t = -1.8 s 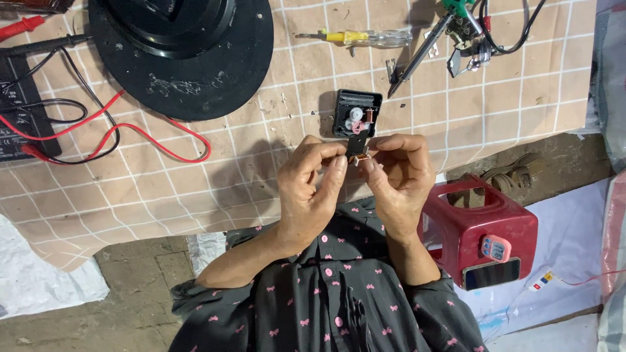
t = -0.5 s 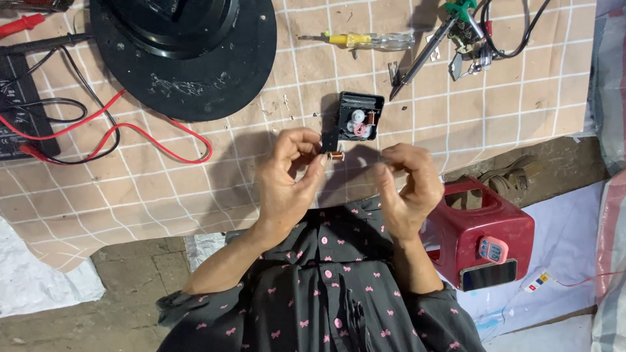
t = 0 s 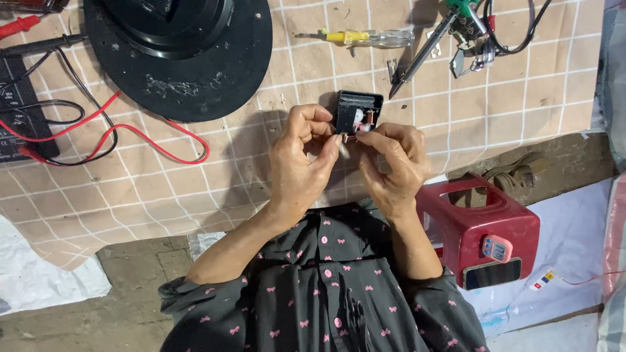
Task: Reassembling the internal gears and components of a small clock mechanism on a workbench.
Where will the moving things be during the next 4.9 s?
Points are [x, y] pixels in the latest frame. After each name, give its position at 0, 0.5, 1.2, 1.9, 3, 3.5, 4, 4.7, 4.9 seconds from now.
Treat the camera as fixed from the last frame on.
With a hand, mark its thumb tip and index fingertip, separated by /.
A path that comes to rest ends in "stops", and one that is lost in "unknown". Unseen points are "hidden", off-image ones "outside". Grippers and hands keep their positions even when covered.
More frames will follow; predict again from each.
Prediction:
small black plastic plate: [345, 120] [354, 134] [329, 124] [319, 124] [363, 145] [359, 148] [326, 171] [299, 178] [278, 157]
copper coil with circuit board: [350, 137] [356, 150] [336, 142] [327, 141] [369, 159] [362, 163] [337, 184] [313, 197] [291, 176]
small copper coil: [370, 116] [370, 116] [372, 117] [383, 98] [368, 62] stops
left hand: [337, 137]/[327, 118] [342, 149]/[332, 122] [327, 145]/[305, 117] [315, 143]/[295, 114] [356, 162]/[341, 135] [348, 159]/[347, 142] [322, 190]/[313, 165] [302, 200]/[294, 169] [284, 182]/[271, 146]
right hand: [363, 144]/[362, 136] [390, 142]/[394, 130] [386, 124]/[383, 124] [396, 95]/[390, 107] [371, 160]/[374, 151] [366, 159]/[370, 156] [334, 185]/[344, 185] [383, 200]/[380, 184] [442, 167]/[439, 161]

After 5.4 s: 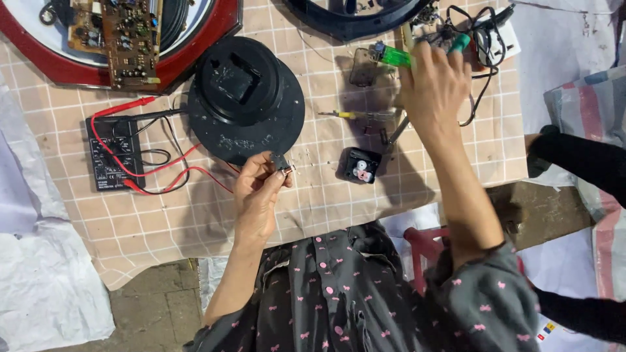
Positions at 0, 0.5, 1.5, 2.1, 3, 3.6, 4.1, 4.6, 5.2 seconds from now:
small black plastic plate: [279, 161] [282, 149] [351, 185] [354, 181] [350, 190] [350, 191] [347, 192] [346, 198] [353, 200]
copper coil with circuit board: [288, 171] [291, 161] hidden [363, 179] [354, 186] [354, 188] [355, 188] [356, 187] hidden
left hand: [282, 173]/[275, 157] [284, 162]/[277, 145] [340, 196]/[346, 178] [353, 185]/[352, 177] [348, 195]/[345, 184] [347, 195]/[345, 185] [346, 195]/[344, 184] [335, 184]/[346, 183] [328, 190]/[338, 189]
right hand: [401, 62]/[417, 58] [379, 78]/[386, 67] [364, 185]/[354, 192] [359, 180]/[357, 177] [359, 184]/[350, 183] [362, 188]/[352, 185] [354, 195]/[351, 186] [354, 189]/[351, 185] [361, 209]/[356, 209]

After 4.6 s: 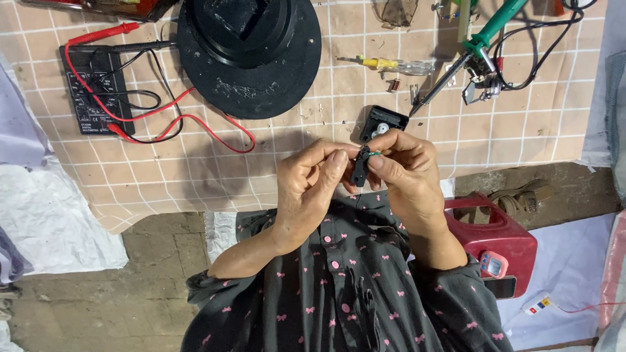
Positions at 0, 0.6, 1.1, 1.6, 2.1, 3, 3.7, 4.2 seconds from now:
small black plastic plate: [360, 168] [368, 170] [350, 180] [346, 173] [352, 176] [355, 174] [350, 175] [347, 164]
copper coil with circuit board: [374, 154] hidden hidden [355, 171] [348, 177] [352, 178] [363, 161] [373, 173]
left hand: [348, 151]/[362, 150] [338, 158]/[350, 157] [340, 193]/[342, 173] [340, 180]/[340, 160] [347, 182]/[346, 168] [346, 174]/[344, 170] [334, 169]/[340, 150] [344, 170]/[340, 153]
right hand: [371, 157]/[368, 151] [377, 182]/[371, 182] [354, 200]/[347, 202] [358, 174]/[361, 178] [355, 174]/[357, 184] [364, 176]/[359, 170] [365, 163]/[364, 164] [375, 173]/[370, 171]

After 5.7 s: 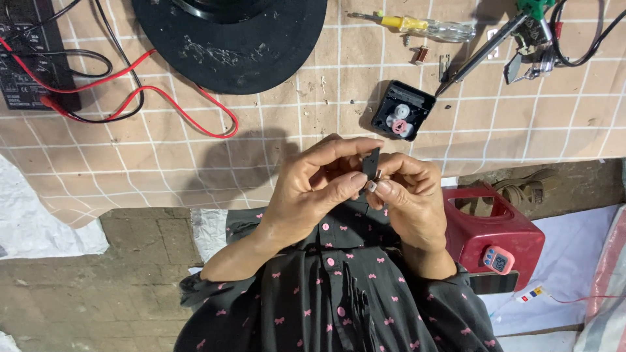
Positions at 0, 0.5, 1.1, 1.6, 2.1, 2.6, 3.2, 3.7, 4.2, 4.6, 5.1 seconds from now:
small black plastic plate: [371, 164] [370, 169] [367, 170] [367, 168] [370, 166] [358, 146] [358, 149] [359, 147] [318, 112] [298, 109] [300, 106]
copper coil with circuit board: [375, 183] [372, 188] [366, 186] [367, 178] [367, 170] [368, 162] [369, 166] [369, 161] [333, 125] [312, 120] [311, 115]
left hand: [369, 182]/[378, 145] [363, 181]/[378, 151] [361, 178]/[375, 150] [357, 174]/[370, 139] [361, 171]/[369, 160] [358, 164]/[351, 158] [356, 168]/[354, 160] [358, 160]/[354, 153] [322, 133]/[320, 133] [306, 125]/[304, 125] [306, 123]/[302, 120]
right hand: [375, 181]/[373, 182] [370, 190]/[374, 187] [366, 183]/[371, 181] [368, 179]/[382, 183] [371, 173]/[379, 172] [391, 161]/[385, 152] [378, 165]/[376, 164] [375, 162]/[372, 155] [575, 7]/[565, 7] outside [573, 36]/outside

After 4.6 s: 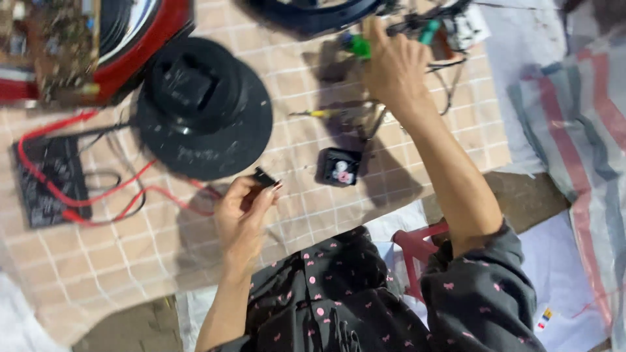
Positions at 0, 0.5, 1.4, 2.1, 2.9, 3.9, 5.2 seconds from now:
small black plastic plate: [264, 178] [265, 175] [288, 169] [296, 138] [286, 138] [270, 162] [266, 162]
copper coil with circuit board: [277, 186] [275, 183] [303, 183] [305, 149] [301, 144] stops
long hot glue stick: [380, 60] [394, 53] [422, 134] [439, 162] [448, 143] [473, 98] [456, 56]
left hand: [272, 188]/[270, 188] [271, 186]/[268, 185] [297, 187]/[295, 180] [297, 151]/[292, 144] [282, 154]/[279, 140] [263, 173]/[262, 170] [260, 172]/[259, 169]
right hand: [371, 66]/[377, 23] [393, 107]/[390, 65] [395, 141]/[380, 143] [407, 168]/[389, 170] [406, 157]/[406, 142] [454, 137]/[461, 127] [385, 60]/[388, 46]

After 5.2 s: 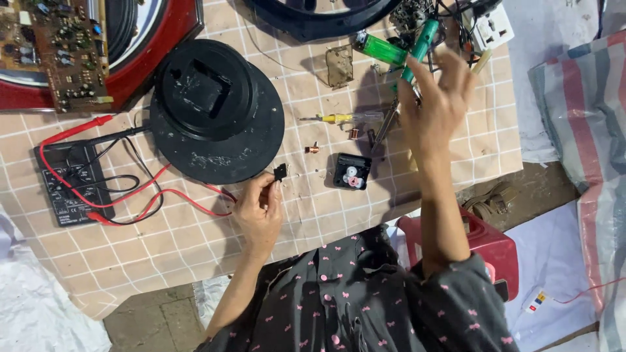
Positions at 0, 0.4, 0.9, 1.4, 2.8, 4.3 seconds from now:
small black plastic plate: [280, 172] [279, 172] [279, 173] [294, 186] [284, 209] [307, 191]
copper coil with circuit board: [312, 149] [312, 149] [312, 149] [312, 149] [312, 149] [357, 196]
long hot glue stick: [477, 68] [449, 121] stops
left hand: [274, 182]/[273, 179] [272, 182]/[271, 178] [271, 182]/[271, 178] [293, 196]/[290, 193] [281, 214]/[280, 216] [306, 201]/[303, 198]
right hand: [403, 71]/[407, 57] [392, 70]/[399, 67] [430, 61]/[433, 46] [405, 184]/[400, 177] [322, 174]/[322, 172] [356, 201]/[356, 195]

